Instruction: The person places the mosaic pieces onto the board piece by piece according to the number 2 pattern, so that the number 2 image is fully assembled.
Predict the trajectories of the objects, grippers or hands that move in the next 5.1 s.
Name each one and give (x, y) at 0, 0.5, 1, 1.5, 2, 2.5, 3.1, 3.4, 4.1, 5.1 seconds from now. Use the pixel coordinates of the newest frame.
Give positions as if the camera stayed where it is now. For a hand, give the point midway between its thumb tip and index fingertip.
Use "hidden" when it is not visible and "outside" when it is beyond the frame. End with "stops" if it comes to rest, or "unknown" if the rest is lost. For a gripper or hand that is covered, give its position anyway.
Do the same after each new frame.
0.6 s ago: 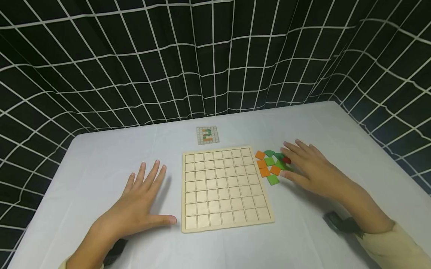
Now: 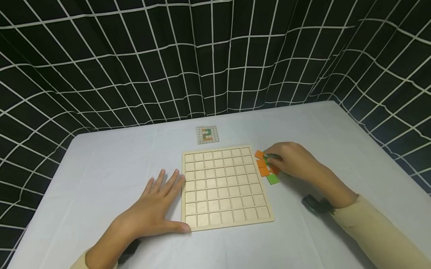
orange square tile: (259, 155) (259, 156) (259, 154) (253, 154) (244, 158) (231, 161) (223, 164) (216, 166) (208, 164) (209, 164)
right hand: (271, 158) (262, 157) (263, 156) (257, 156) (247, 159) (236, 163) (227, 166) (221, 168) (214, 168) (274, 166)

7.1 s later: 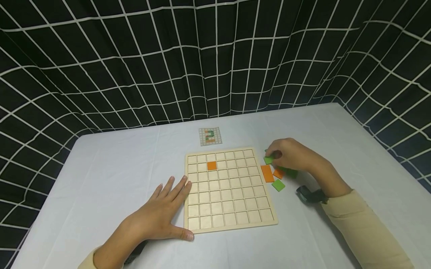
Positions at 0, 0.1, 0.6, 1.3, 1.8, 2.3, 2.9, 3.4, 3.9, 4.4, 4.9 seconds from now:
light green square tile: (269, 160) (268, 160) (268, 159) (257, 159) (247, 160) (234, 163) (225, 165) (221, 166) stops
right hand: (275, 161) (274, 161) (274, 161) (263, 160) (253, 162) (240, 164) (230, 167) (229, 170) (264, 153) (273, 152) (271, 155)

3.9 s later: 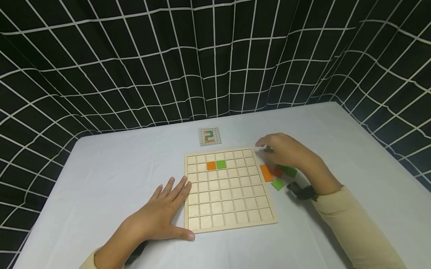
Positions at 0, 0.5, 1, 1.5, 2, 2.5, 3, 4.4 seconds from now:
dark green quarter-circle tile: (268, 150) (269, 150) (269, 151) (265, 151) (254, 155) (240, 158) (232, 160) (231, 164)
right hand: (263, 153) (272, 152) (270, 154) (264, 155) (253, 160) (240, 164) (233, 166) (287, 169)

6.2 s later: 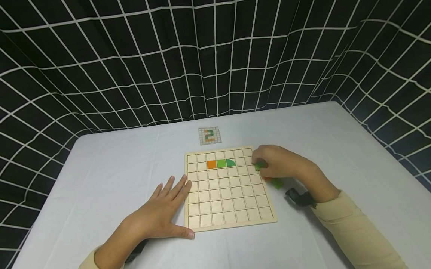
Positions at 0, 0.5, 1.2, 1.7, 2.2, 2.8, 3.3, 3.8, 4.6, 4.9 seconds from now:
light green square tile: (260, 166) (247, 170) (236, 172) stops
dark green quarter-circle tile: (281, 154) (281, 154) (281, 154) (281, 154) (281, 154) (279, 153) (278, 152) (275, 154) (257, 166) (250, 173)
right hand: (264, 170) (251, 173) (243, 175) (241, 186) (238, 189) (274, 163) (281, 156) (277, 158) (259, 170) (251, 177)

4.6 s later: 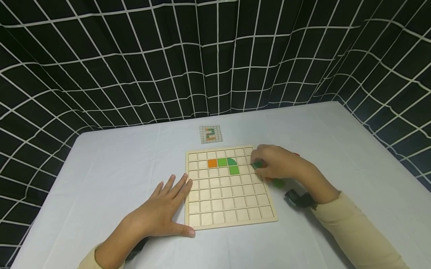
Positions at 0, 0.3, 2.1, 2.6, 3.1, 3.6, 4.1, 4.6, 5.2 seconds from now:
dark green quarter-circle tile: (258, 165) (251, 172) (235, 180) stops
light green square tile: (292, 170) (292, 170) (292, 170) (287, 165) (279, 163) (275, 160) (266, 162) (242, 170) (229, 178)
right hand: (260, 170) (252, 176) (248, 186) (296, 169) (288, 169) (280, 168) (271, 169) (248, 175) (236, 182)

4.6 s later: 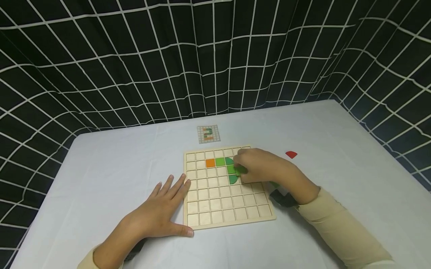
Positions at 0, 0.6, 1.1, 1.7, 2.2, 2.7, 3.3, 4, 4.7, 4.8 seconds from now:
light green square tile: (240, 170) (227, 177) (224, 179) stops
red quarter-circle tile: (292, 154) (292, 154) (292, 154) (292, 154) (289, 153) (273, 155) (264, 156) (249, 163) (230, 173) (228, 175)
right hand: (246, 174) (234, 181) (231, 183) (236, 182) (293, 155) (278, 158) (269, 160) (255, 167) (236, 176) (234, 177)

